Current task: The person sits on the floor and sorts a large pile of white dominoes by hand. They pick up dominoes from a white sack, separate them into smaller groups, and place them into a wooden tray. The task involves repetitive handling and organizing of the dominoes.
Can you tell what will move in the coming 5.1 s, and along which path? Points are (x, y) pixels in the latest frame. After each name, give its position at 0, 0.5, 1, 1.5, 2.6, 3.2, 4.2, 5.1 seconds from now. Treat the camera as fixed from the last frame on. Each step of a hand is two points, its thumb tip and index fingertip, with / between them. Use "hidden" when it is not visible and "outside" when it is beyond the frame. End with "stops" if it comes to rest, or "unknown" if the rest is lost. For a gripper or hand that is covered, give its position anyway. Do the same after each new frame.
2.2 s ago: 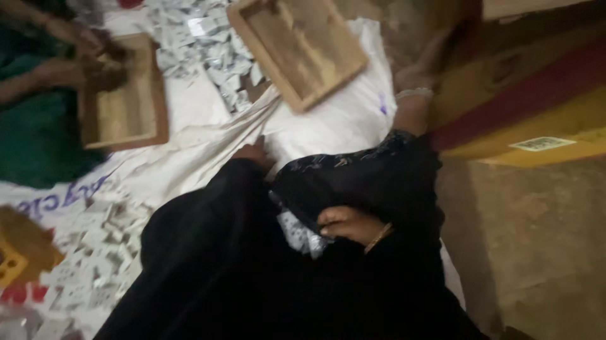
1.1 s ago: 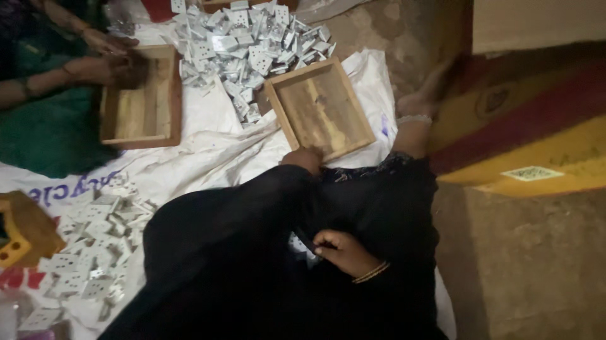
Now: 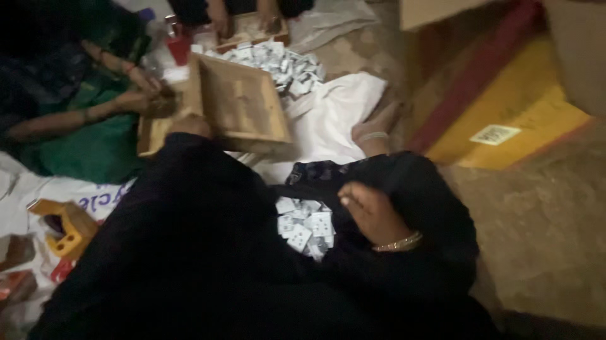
shallow wooden tray: (239, 102) (235, 103) (254, 153) (253, 160) stops
left hand: (215, 132)/(211, 131) (335, 82)/(329, 71) (348, 79)/(341, 65) (334, 80)/(326, 58) (287, 253)/(285, 250) (341, 240)/(347, 237) (348, 226)/(346, 219) (370, 253)/(347, 244)
right hand: (344, 200)/(342, 196) (421, 165)/(416, 160) (413, 147)/(410, 144) (367, 175)/(369, 154) (428, 295)/(411, 278) (365, 216)/(364, 204) (372, 217)/(364, 212) (376, 214)/(368, 219)

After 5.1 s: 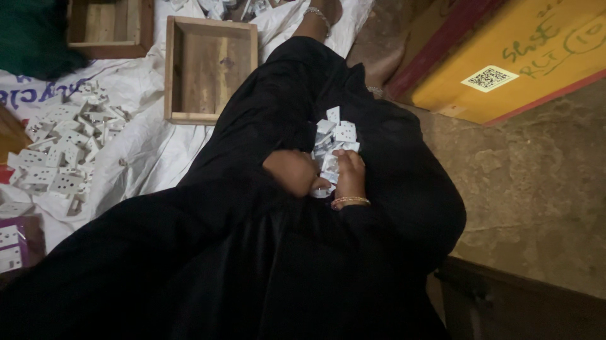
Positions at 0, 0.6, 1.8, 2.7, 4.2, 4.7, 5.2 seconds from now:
white dotted domino tile: (329, 170) (329, 163) (319, 156) (323, 165) (344, 153) (338, 154) (335, 153)
left hand: (327, 190)/(307, 179) (333, 173)/(315, 185) (323, 170)/(306, 172) (314, 200)/(311, 195) (303, 137)/(301, 134) (317, 167)/(320, 148) (293, 144)/(295, 139)
right hand: (341, 152)/(333, 155) (348, 146)/(332, 154) (331, 146)/(319, 140) (342, 144)/(318, 154) (330, 146)/(330, 143) (324, 146)/(326, 140) (349, 141)/(337, 138)

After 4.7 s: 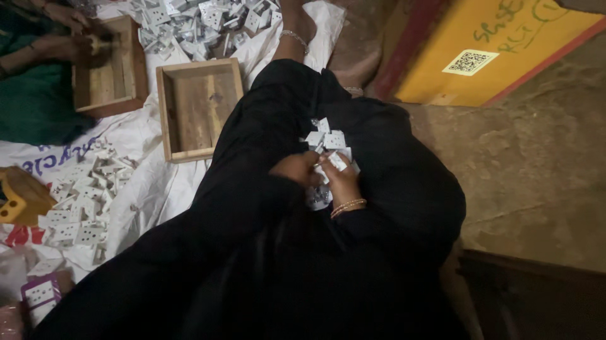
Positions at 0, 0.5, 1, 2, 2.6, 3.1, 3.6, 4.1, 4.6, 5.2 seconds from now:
white dotted domino tile: (337, 162) (333, 162) (318, 165) (316, 169) (318, 162) (334, 156) (341, 148) (295, 118) (118, 140) (219, 133)
left hand: (317, 179)/(318, 160) (292, 161)/(294, 155) (303, 165)/(305, 166) outside outside outside (236, 8)/(245, 11) (247, 60)/(255, 65) (101, 137)/(107, 143) (211, 133)/(211, 133)
right hand: (322, 157)/(323, 151) (344, 148)/(333, 147) (310, 173)/(325, 147) (319, 173)/(314, 160) (330, 165)/(332, 157) (346, 157)/(353, 144) (350, 150)/(352, 141) (329, 168)/(330, 157) (334, 177)/(340, 158) (346, 183)/(341, 178)

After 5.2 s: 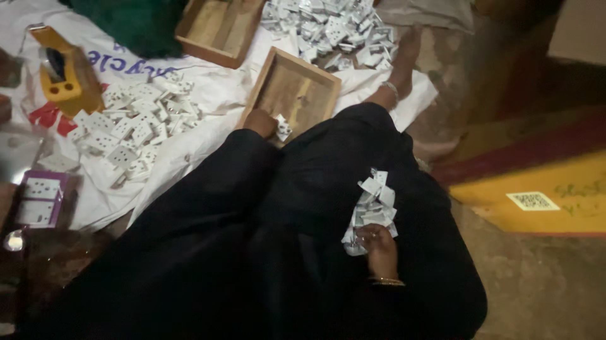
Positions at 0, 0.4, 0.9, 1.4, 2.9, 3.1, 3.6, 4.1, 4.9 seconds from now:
white dotted domino tile: hidden hidden hidden hidden hidden hidden (373, 228) (367, 239) (372, 239)
left hand: (276, 124)/(274, 123) (276, 117)/(269, 120) (195, 109)/(182, 103) (407, 62)/(390, 36) (431, 39)/(422, 13) (434, 41)/(433, 21) (361, 213)/(369, 207) (364, 256)/(360, 219) (363, 256)/(354, 244)
right hand: (367, 235)/(364, 227) (383, 240)/(380, 228) (397, 226)/(389, 243) (408, 223)/(392, 231) (396, 204)/(383, 204) (396, 212)/(384, 209) (391, 221)/(383, 210) (379, 226)/(372, 216) (389, 222)/(374, 216)

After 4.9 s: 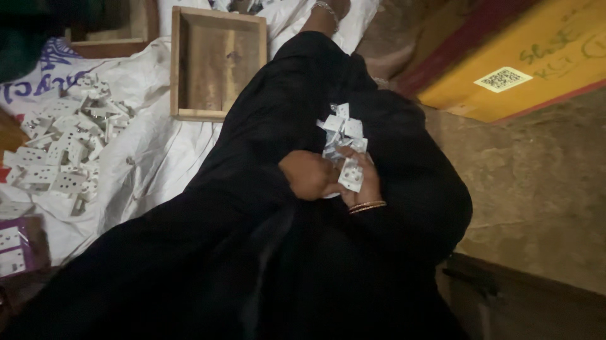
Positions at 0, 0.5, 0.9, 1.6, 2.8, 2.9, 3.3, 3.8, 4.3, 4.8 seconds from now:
white dotted domino tile: (351, 176) (343, 170) (340, 167) (334, 171) (328, 175) (335, 172) (342, 165) (336, 166) (351, 163) (356, 156)
left hand: (343, 196)/(334, 187) (343, 178)/(329, 191) (336, 180)/(323, 181) (333, 188)/(316, 184) (330, 174)/(318, 182) (330, 186)/(323, 183) (326, 203)/(317, 196) (329, 175)/(336, 165) (316, 144)/(314, 139) (217, 117)/(207, 113)
right hand: (363, 153)/(346, 152) (360, 150)/(347, 154) (358, 148)/(339, 150) (341, 149)/(331, 159) (339, 153)/(314, 176) (347, 149)/(323, 164) (361, 143)/(336, 154) (353, 149)/(329, 154) (363, 143)/(345, 147) (340, 159)/(341, 153)

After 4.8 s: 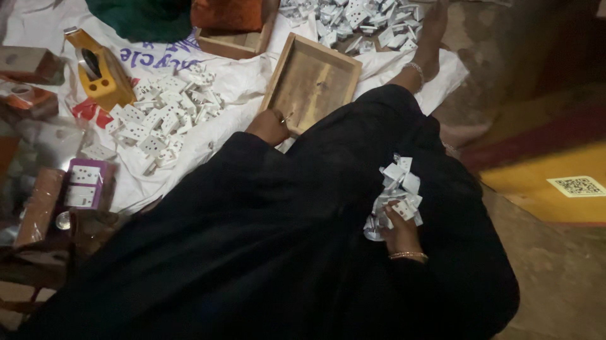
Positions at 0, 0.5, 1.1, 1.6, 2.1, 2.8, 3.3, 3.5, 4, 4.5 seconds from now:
white dotted domino tile: (403, 210) (422, 216) (419, 215) (405, 198) (391, 198) (381, 193) (252, 90) hidden hidden hidden
left hand: (290, 131)/(282, 126) (342, 144)/(335, 138) (402, 197)/(400, 182) (389, 199)/(389, 196) (380, 216)/(390, 209) (375, 185)/(378, 179) (254, 98)/(247, 86) (344, 145)/(343, 137) (359, 211)/(356, 207) (382, 198)/(382, 184)
right hand: (388, 207)/(390, 201) (411, 205)/(411, 198) (411, 207)/(408, 200) (405, 202)/(404, 195) (387, 205)/(389, 189) (374, 213)/(383, 189) (427, 209)/(399, 215) (435, 212)/(410, 225) (415, 208)/(420, 203) (402, 202)/(412, 194)

